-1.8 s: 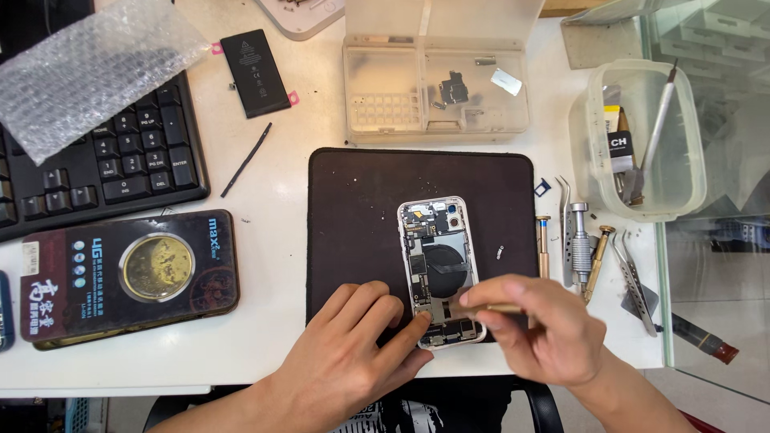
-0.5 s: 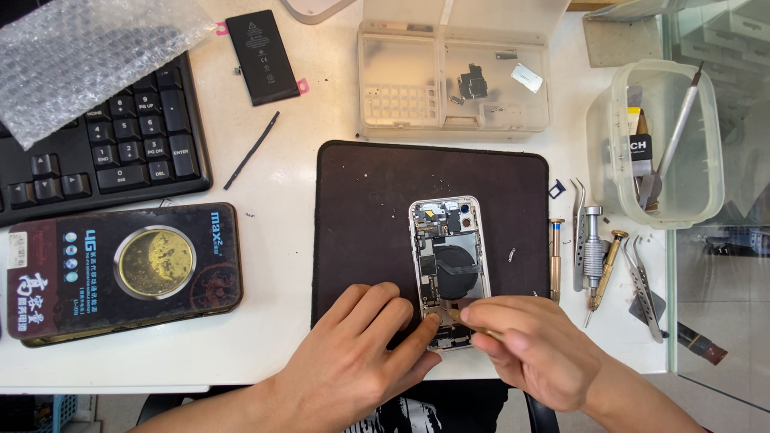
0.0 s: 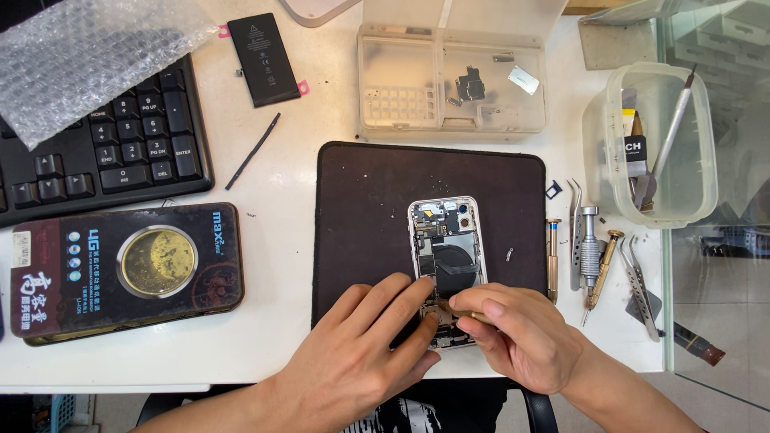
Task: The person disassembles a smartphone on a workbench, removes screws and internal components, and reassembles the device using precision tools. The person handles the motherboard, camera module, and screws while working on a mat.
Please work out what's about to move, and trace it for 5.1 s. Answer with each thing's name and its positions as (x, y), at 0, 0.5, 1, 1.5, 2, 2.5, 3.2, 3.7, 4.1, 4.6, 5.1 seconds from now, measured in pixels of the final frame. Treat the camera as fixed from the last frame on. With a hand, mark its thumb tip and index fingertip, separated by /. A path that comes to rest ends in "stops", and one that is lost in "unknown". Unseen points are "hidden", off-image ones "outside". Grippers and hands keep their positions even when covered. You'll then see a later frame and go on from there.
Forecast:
gold screwdriver with red cap: (476, 316) (527, 309) (583, 255) (452, 271) (457, 272) (536, 253) outside outside (595, 47) (517, 146) (472, 152)
translucent hinged parts box: (451, 83) (451, 83) (451, 83) (451, 83) (451, 83) (451, 83) (453, 56) (451, 65) (462, 60) stops
left hand: (430, 366)/(425, 320) (412, 354)/(419, 328) (417, 357)/(419, 330) (417, 358)/(419, 329) (423, 365)/(422, 327) (395, 339)/(404, 291) (430, 14)/outside (431, 89)/(437, 24) (488, 33)/outside (440, 125)/(479, 3) (420, 135)/(468, 10)
right hand: (467, 323)/(490, 294) (522, 314)/(571, 285) (547, 255)/(593, 194) (454, 271)/(428, 232) (463, 266)/(434, 230) (520, 256)/(524, 238) outside outside (596, 54)/(597, 8) (519, 149)/(511, 128) (491, 133)/(484, 129)

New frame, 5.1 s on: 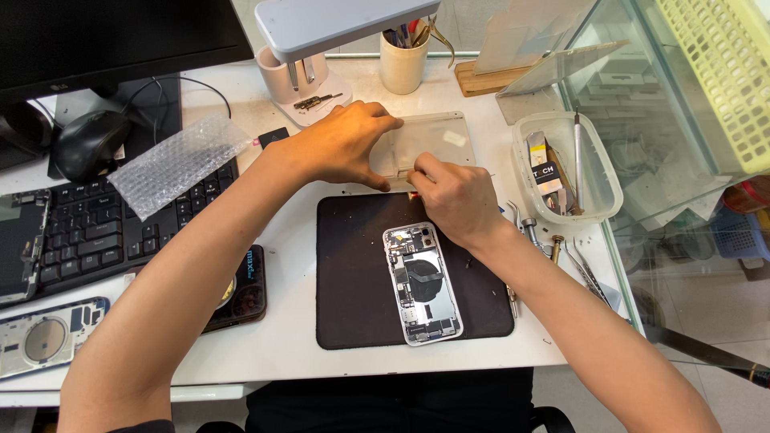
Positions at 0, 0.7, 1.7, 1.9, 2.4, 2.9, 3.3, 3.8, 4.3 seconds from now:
gold screwdriver with red cap: (414, 195) (443, 211) hidden hidden hidden (468, 221) (460, 240) hidden hidden
translucent hinged parts box: (409, 149) (412, 149) (403, 139) stops
dual-lens rear camera module: hidden hidden (401, 153) (404, 147) (405, 142) (456, 193) (448, 215) stops
left hand: (381, 192)/(396, 119) (380, 175)/(393, 114) (378, 164)/(383, 108) (381, 160)/(385, 103) (381, 156)/(385, 100) stops
right hand: (423, 181)/(417, 178) (437, 191)/(429, 179) (382, 161)/(404, 168) (390, 160)/(416, 155) (397, 156)/(411, 156) (467, 214)/(477, 220) (472, 228)/(478, 233) (442, 153)/(435, 154) (441, 156)/(444, 164)

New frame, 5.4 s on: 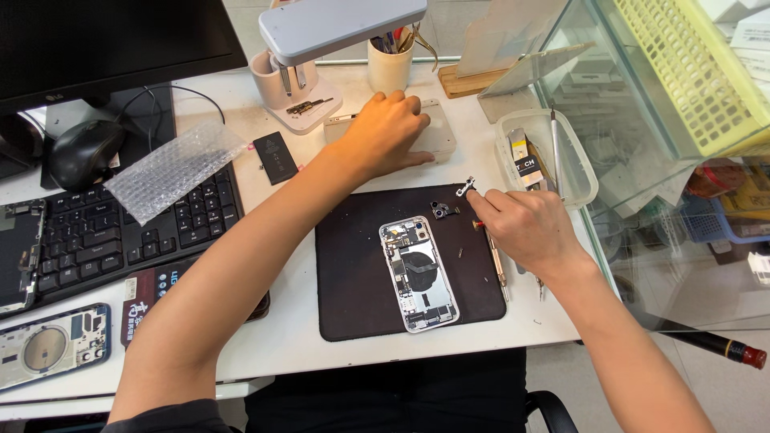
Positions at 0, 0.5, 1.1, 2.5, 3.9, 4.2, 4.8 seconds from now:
opened white smartphone: (419, 273) (419, 273) (419, 273) (406, 289) stops
gold screwdriver with red cap: (479, 225) (484, 240) (463, 310) (410, 300) (427, 276) (428, 281) (434, 274)
front camera module with flex cables: (466, 188) (466, 193) (443, 254) (400, 258) stops
left hand: (428, 162)/(414, 131) (435, 123)/(415, 113) (376, 282)/(374, 261) (383, 278)/(373, 260) (384, 267)/(375, 259) stops
right hand: (488, 208)/(476, 195) (495, 217)/(477, 204) (467, 296)/(450, 264) (418, 281)/(407, 262) (417, 268)/(413, 251) (414, 272)/(406, 257) (421, 264)/(414, 247)

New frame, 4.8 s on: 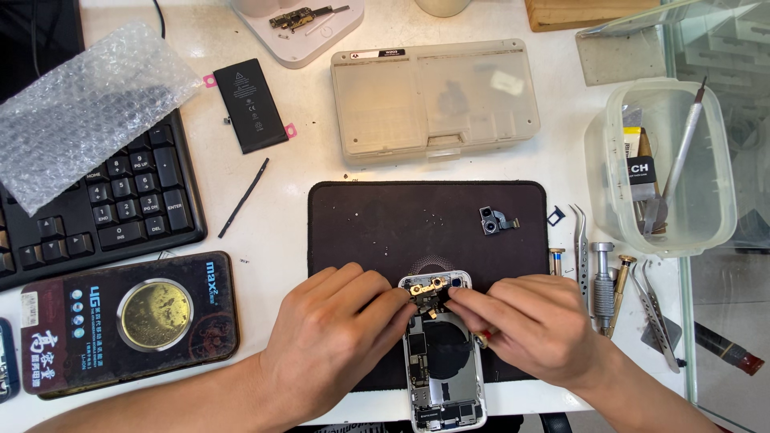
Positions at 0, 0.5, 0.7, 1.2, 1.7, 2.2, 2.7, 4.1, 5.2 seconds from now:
gold screwdriver with red cap: (480, 338) (466, 335) (468, 338) (464, 341) (477, 345) (486, 341) (488, 333) (471, 320) (464, 348)
left hand: (404, 319)/(396, 306) (410, 313)/(401, 299) (411, 323)/(402, 302) (408, 320)/(402, 307) (415, 328)/(403, 314) (414, 319)/(402, 308) (412, 319)/(397, 304) (409, 302)/(398, 286) (410, 336)/(411, 309)
right hand: (461, 307)/(456, 289) (454, 304)/(450, 291) (456, 311)/(449, 289) (450, 317)/(444, 291) (460, 317)/(450, 294) (477, 315)/(463, 291) (475, 303)/(466, 283) (455, 290)/(452, 271) (447, 314)/(438, 292)

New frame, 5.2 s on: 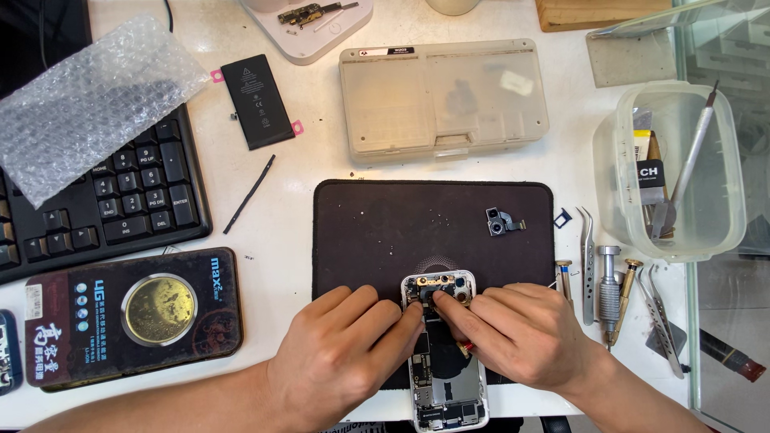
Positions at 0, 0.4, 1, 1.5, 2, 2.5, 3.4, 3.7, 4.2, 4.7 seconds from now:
gold screwdriver with red cap: (467, 349) (468, 344) (461, 343) (483, 345) (481, 344) (481, 326) (497, 324) (493, 325) stops
left hand: (413, 336)/(414, 310) (413, 333)/(414, 307) (414, 332)/(412, 305) (415, 326)/(406, 307) (415, 320)/(404, 301) (415, 312)/(408, 293) (419, 296)/(412, 288) (418, 298)/(413, 285) (417, 297)/(412, 286) (418, 304)/(415, 288)
right hand: (450, 315)/(441, 293) (440, 314)/(443, 292) (433, 312)/(438, 294) (461, 308)/(457, 294) (458, 310)/(453, 292) (460, 294)/(458, 277) (475, 289)/(469, 272) (472, 289)/(466, 272) stops

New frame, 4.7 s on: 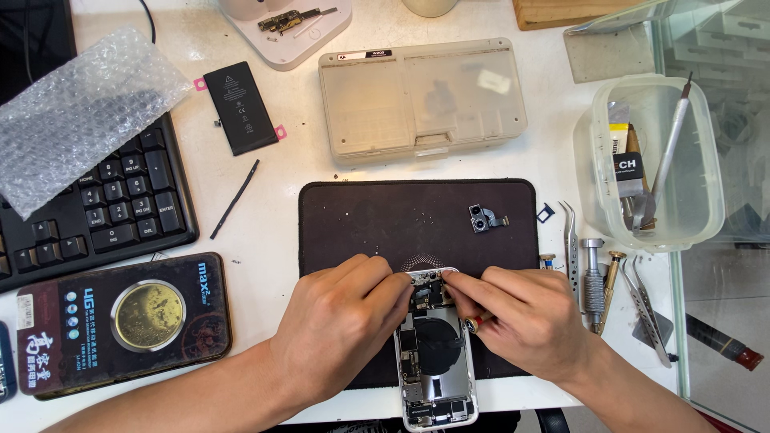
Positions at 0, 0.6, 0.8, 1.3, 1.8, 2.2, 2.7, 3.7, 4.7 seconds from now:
gold screwdriver with red cap: (474, 324) (469, 331) (469, 329) (471, 331) (470, 335) (470, 334) (477, 356) (455, 345) (458, 342)
left hand: (405, 304)/(401, 288) (403, 301)/(399, 290) (403, 302)/(394, 297) (404, 304)/(398, 288) (410, 327)/(398, 280) (411, 330)/(400, 286) (400, 324)/(395, 299) (411, 340)/(407, 304) (404, 337)/(407, 301)
right hand: (461, 290)/(448, 271) (457, 300)/(443, 276) (458, 301)/(440, 275) (459, 304)/(443, 273) (461, 308)/(444, 273) (457, 304)/(444, 275) (455, 324)/(445, 300) (433, 314)/(429, 295) (432, 312)/(431, 295)

